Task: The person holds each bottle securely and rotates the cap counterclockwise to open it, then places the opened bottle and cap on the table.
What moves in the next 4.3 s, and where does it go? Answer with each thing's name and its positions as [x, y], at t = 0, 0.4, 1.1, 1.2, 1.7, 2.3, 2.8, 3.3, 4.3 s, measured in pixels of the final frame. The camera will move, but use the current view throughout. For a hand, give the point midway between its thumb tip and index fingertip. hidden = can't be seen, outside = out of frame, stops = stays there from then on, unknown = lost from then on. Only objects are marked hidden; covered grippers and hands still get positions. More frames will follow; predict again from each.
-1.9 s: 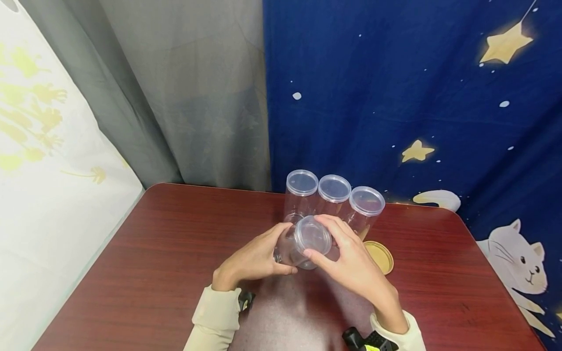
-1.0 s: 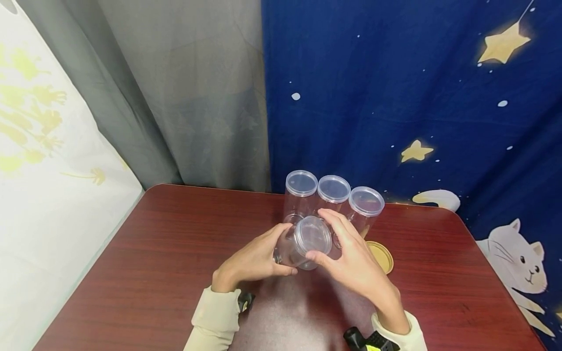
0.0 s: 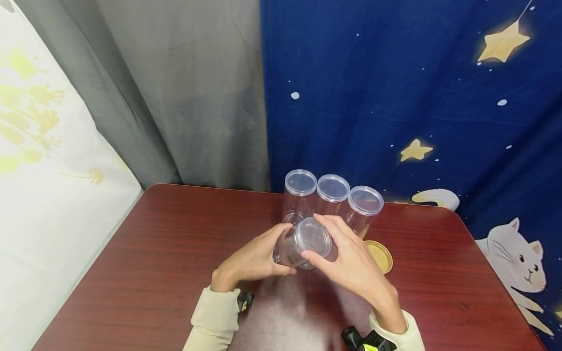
tall clear plastic jar: [296, 246] [296, 246] [295, 245] [295, 245] [295, 245] [295, 245] [295, 244] [291, 241] [272, 216]
clear plastic screw lid: [313, 238] [313, 237] [313, 238] [313, 237] [313, 238] [313, 237] [315, 236] [327, 231] [348, 230]
left hand: [290, 250] [290, 250] [290, 249] [290, 249] [289, 248] [289, 249] [289, 248] [286, 243] [266, 221]
right hand: [303, 236] [304, 237] [302, 237] [302, 237] [301, 238] [302, 238] [304, 237] [316, 229] [337, 231]

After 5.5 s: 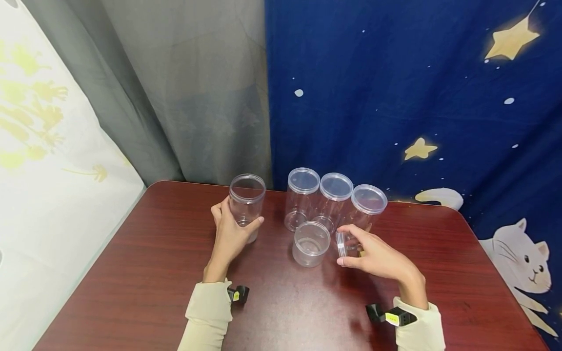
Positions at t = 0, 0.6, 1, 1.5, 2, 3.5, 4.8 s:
clear plastic screw lid: [342, 246] [339, 252] [337, 255] [336, 258] [338, 260] [338, 266] [337, 271]
left hand: [243, 208] [241, 208] [240, 208] [238, 210] [234, 208] [274, 208] [292, 198]
right hand: [333, 248] [331, 254] [331, 256] [331, 258] [334, 258] [334, 268] [333, 276]

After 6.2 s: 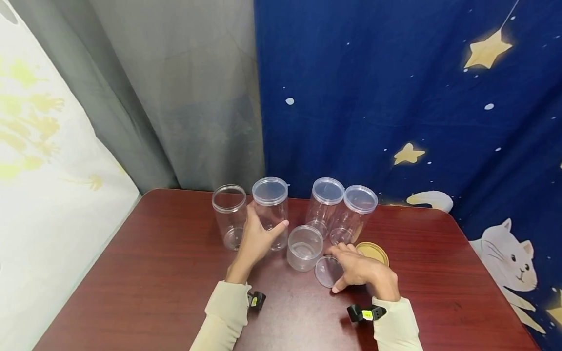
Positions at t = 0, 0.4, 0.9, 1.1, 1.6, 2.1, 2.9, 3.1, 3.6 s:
tall clear plastic jar with lid: [272, 213] [273, 219] [273, 223] [279, 229] [290, 239] [294, 243] [295, 248] stops
left hand: [268, 210] [268, 217] [269, 221] [275, 228] [283, 241] [283, 247] [287, 253] stops
right hand: [325, 274] [326, 266] [324, 236] [322, 225] [306, 229] [300, 235] [301, 243] stops

